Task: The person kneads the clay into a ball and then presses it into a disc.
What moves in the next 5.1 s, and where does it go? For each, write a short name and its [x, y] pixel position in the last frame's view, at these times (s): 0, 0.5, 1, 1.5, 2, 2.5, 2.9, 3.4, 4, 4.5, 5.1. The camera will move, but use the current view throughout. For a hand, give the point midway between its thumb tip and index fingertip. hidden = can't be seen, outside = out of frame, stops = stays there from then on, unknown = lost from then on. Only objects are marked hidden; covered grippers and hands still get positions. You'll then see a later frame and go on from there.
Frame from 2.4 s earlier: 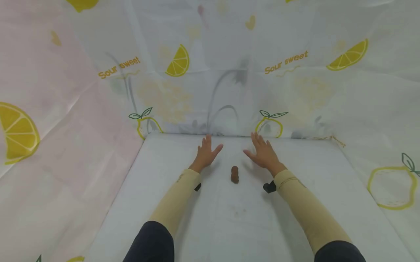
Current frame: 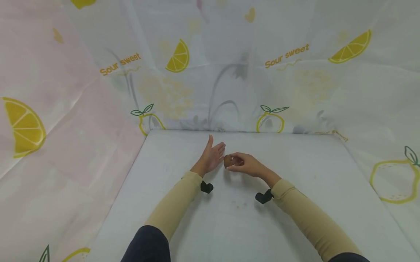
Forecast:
brown clay lump: [228, 161] [227, 157] [227, 156] [224, 156] [224, 154] [225, 154] [226, 152] [225, 151] [225, 152] [225, 149] [227, 148]
right hand: [225, 163] [224, 158] [223, 154] [220, 152] [225, 147] [228, 146] [227, 143] [225, 144] [226, 148] [228, 137] [229, 137]

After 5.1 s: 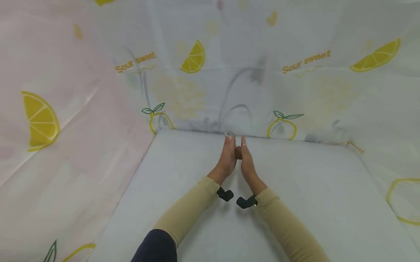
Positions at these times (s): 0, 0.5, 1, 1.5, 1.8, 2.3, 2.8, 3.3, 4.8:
left hand: [227, 135] [227, 131] [237, 141] [233, 137] [231, 133] [229, 133] [232, 137] [234, 136] [237, 138]
right hand: [241, 142] [238, 148] [244, 142] [252, 138] [250, 142] [240, 147] [243, 136] [249, 133] [252, 133]

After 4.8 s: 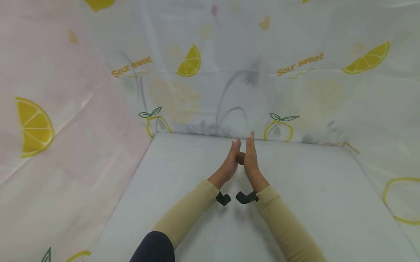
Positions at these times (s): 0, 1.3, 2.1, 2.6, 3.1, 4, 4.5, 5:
left hand: [233, 140] [226, 138] [226, 134] [223, 136] [229, 140] [226, 134] [232, 140] [228, 135]
right hand: [248, 135] [241, 141] [241, 143] [235, 145] [241, 135] [236, 146] [245, 137] [242, 141]

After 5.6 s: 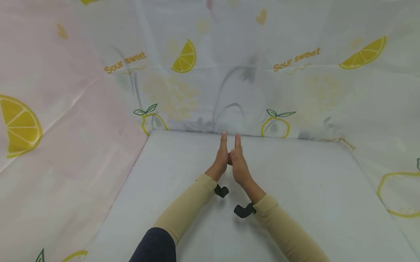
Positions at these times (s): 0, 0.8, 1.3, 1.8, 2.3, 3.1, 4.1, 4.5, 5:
brown clay lump: [230, 159] [239, 156] [234, 159] [238, 159] [241, 158] [235, 159] [238, 160] [239, 160] [242, 158]
left hand: [221, 134] [228, 134] [226, 131] [230, 137] [232, 133] stops
right hand: [234, 141] [244, 135] [238, 142] [243, 135] [246, 138] [241, 137] [243, 142] [246, 135] [249, 134]

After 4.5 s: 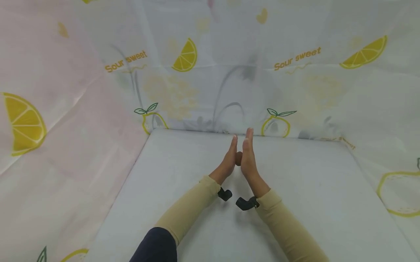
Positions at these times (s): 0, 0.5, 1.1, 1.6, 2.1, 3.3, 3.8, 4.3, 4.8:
right hand: [246, 134] [250, 133] [240, 140] [249, 129] [247, 138] [247, 135] [239, 139] [244, 128] [245, 134]

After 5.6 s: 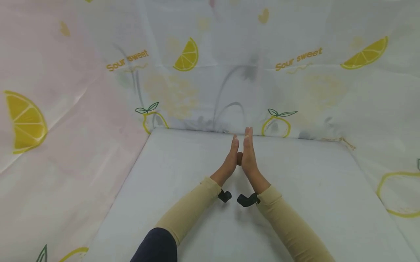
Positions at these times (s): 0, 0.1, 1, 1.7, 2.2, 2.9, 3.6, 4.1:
right hand: [246, 132] [248, 131] [241, 139] [248, 132] [243, 140] [249, 131] [242, 141] [250, 131]

